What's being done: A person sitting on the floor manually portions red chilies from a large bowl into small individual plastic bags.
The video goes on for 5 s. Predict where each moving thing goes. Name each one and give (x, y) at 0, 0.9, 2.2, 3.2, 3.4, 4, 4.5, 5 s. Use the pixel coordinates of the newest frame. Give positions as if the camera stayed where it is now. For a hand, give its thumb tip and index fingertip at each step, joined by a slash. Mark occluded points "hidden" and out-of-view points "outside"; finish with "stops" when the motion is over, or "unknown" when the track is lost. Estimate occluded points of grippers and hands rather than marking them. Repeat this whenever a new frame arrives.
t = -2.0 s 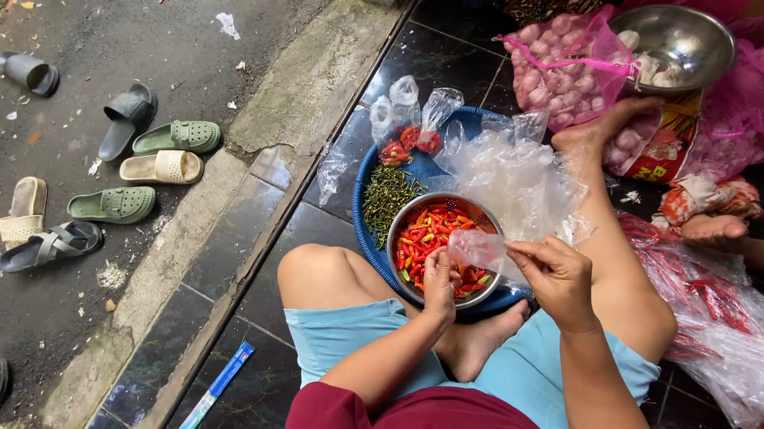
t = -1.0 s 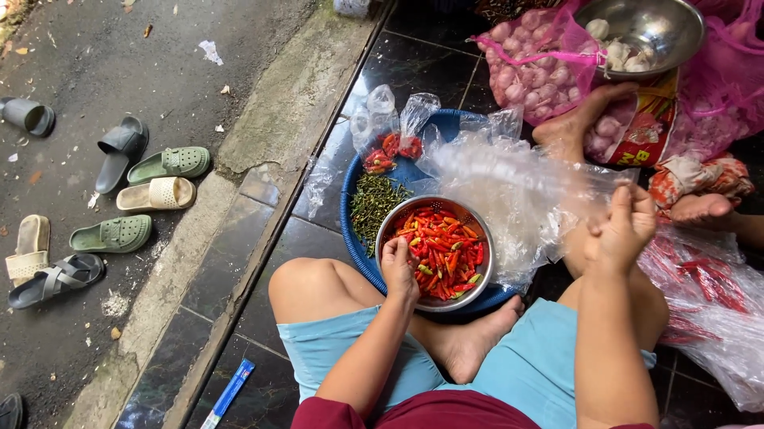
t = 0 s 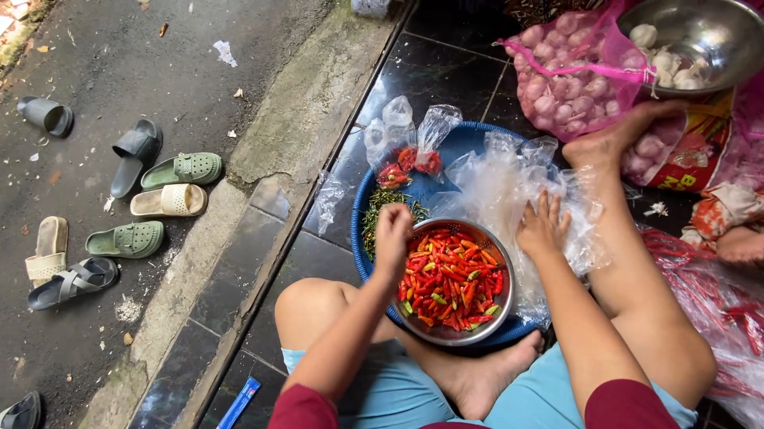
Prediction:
small clear chili bag: (432, 139) (410, 146) (489, 299) (551, 195) hidden hidden hidden hidden
small clear chili bag: (384, 157) (384, 157) (384, 157) (384, 157) (384, 157) (384, 157) (384, 151) (426, 197)
left hand: (408, 213)/(408, 212) (392, 171)/(394, 175) (453, 283)/(491, 289) (470, 288)/(502, 293) (476, 292)/(500, 289) (409, 171)/(414, 165) (381, 150)/(378, 152) (415, 209)/(405, 203)
right hand: (519, 220)/(526, 202) (512, 247)/(521, 230) (527, 286)/(530, 285) (616, 235)/(616, 230) (600, 260)/(618, 261) (498, 215)/(508, 189) (494, 216)/(503, 198) (471, 234)/(459, 223)

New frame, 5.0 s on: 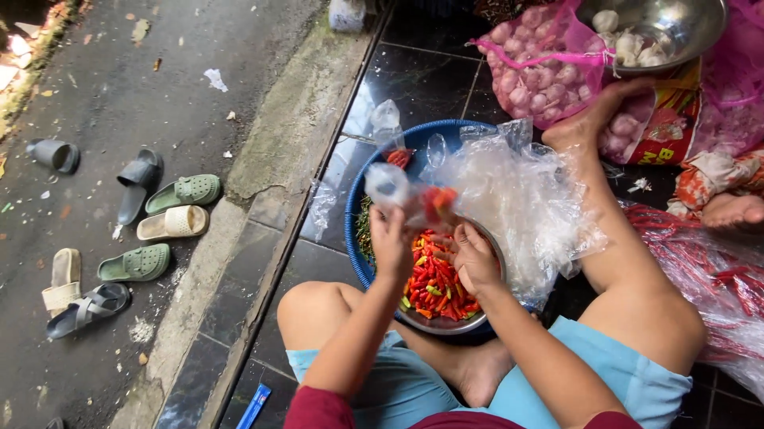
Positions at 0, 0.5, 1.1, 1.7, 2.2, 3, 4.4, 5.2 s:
small clear chili bag: (412, 194) (459, 272) (454, 279) (497, 277) (549, 235) hidden hidden hidden
small clear chili bag: (390, 133) (390, 133) (390, 133) (390, 133) (390, 133) (398, 148) (451, 275) (451, 271)
left hand: (401, 206)/(391, 202) (446, 280)/(445, 275) (455, 282)/(480, 289) (459, 281)/(454, 273) (416, 239)/(411, 257) (400, 155)/(393, 163) (449, 274)/(481, 281) (455, 279)/(494, 283)
right hand: (459, 226)/(448, 218) (494, 262)/(489, 256) (464, 266)/(461, 262) (553, 252)/(545, 247) (645, 224)/(634, 223) (581, 246)/(629, 248) (462, 272)/(456, 263) (464, 266)/(460, 260)

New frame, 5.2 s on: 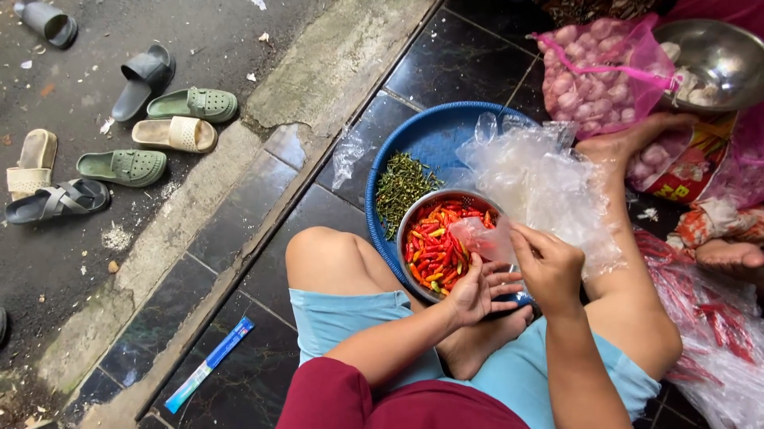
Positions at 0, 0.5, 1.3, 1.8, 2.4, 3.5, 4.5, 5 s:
small clear chili bag: (482, 238) (493, 246) (493, 240) (504, 230) hidden hidden hidden hidden
steel bowl of red chilies: (454, 245) (454, 245) (454, 245) (454, 245) (454, 245) (454, 245) (457, 250) (431, 219)
left hand: (474, 251)/(509, 263) (474, 251)/(497, 264) (460, 248)/(487, 261) (458, 257)/(488, 266) (479, 261)/(500, 273) (474, 249)/(485, 252) (413, 241)/(410, 215) (387, 217)/(386, 197)
right hand: (513, 231)/(510, 225) (519, 233)/(513, 225) (497, 234)/(492, 230) (510, 223)/(518, 235) (578, 214)/(563, 216) (558, 205)/(596, 180) (513, 209)/(527, 193) (512, 206)/(525, 191)

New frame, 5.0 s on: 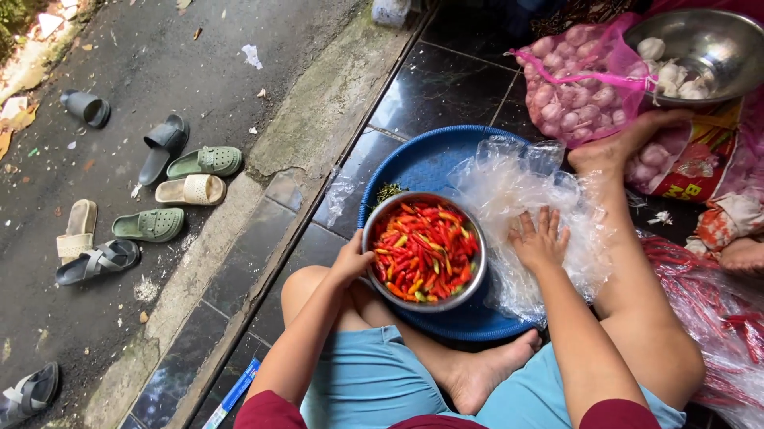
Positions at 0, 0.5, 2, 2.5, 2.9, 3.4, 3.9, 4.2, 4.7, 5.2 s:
steel bowl of red chilies: (424, 250) (438, 158) (445, 171) stops
orange bowl of red chilies: hidden hidden outside outside outside (711, 314) (458, 284) stops
left hand: (378, 253)/(376, 234) (406, 193)/(396, 183) (484, 406)/(480, 379) (487, 395)/(479, 382) (490, 395)/(493, 373) (496, 404)/(492, 392) (495, 407)/(498, 386) (504, 398)/(511, 386) (497, 343)/(509, 341) (464, 310)/(462, 291)
right hand: (509, 227)/(523, 210) (510, 230)/(523, 216) outside outside outside (641, 248)/(622, 224) (504, 313)/(516, 323) (552, 301)/(544, 297) (544, 292)/(546, 292) (466, 400)/(461, 405)

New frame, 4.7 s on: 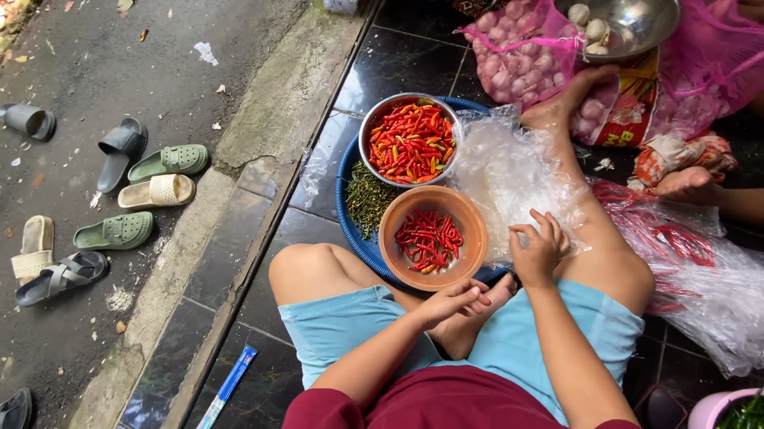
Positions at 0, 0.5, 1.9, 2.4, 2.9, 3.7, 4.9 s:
small clear plastic bag: hidden (460, 265) (327, 176) (381, 204) (382, 207) (372, 203) (364, 212)
left hand: (475, 286)/(485, 284) (443, 258)/(439, 245) (348, 228)/(347, 226) (382, 223)/(377, 222) (380, 223)/(377, 223) (370, 215)/(366, 223) (367, 221)/(365, 228)
right hand: (511, 234)/(512, 234) (454, 338)/(449, 343) (433, 237)/(434, 233) (430, 231)/(435, 228) (422, 210)/(427, 206) (440, 226)/(448, 221) (436, 231)/(437, 225)

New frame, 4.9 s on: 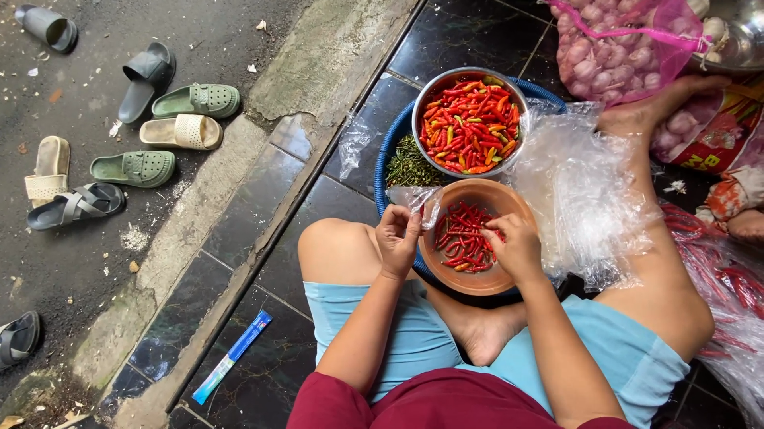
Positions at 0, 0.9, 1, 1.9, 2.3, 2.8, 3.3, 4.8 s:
left hand: (418, 213)/(414, 220) (409, 211)/(409, 219) (403, 209)/(404, 217) (434, 225)/(429, 233) (403, 209)/(403, 219) (416, 214)/(412, 223) (411, 215)/(410, 223) (413, 216)/(416, 222)
right hand: (484, 231)/(486, 226) (466, 210)/(458, 208) (481, 213)/(478, 208) (434, 226)/(437, 221) (477, 206)/(478, 201) (469, 216)/(468, 213) (446, 238)/(447, 228) (449, 232)/(448, 229)

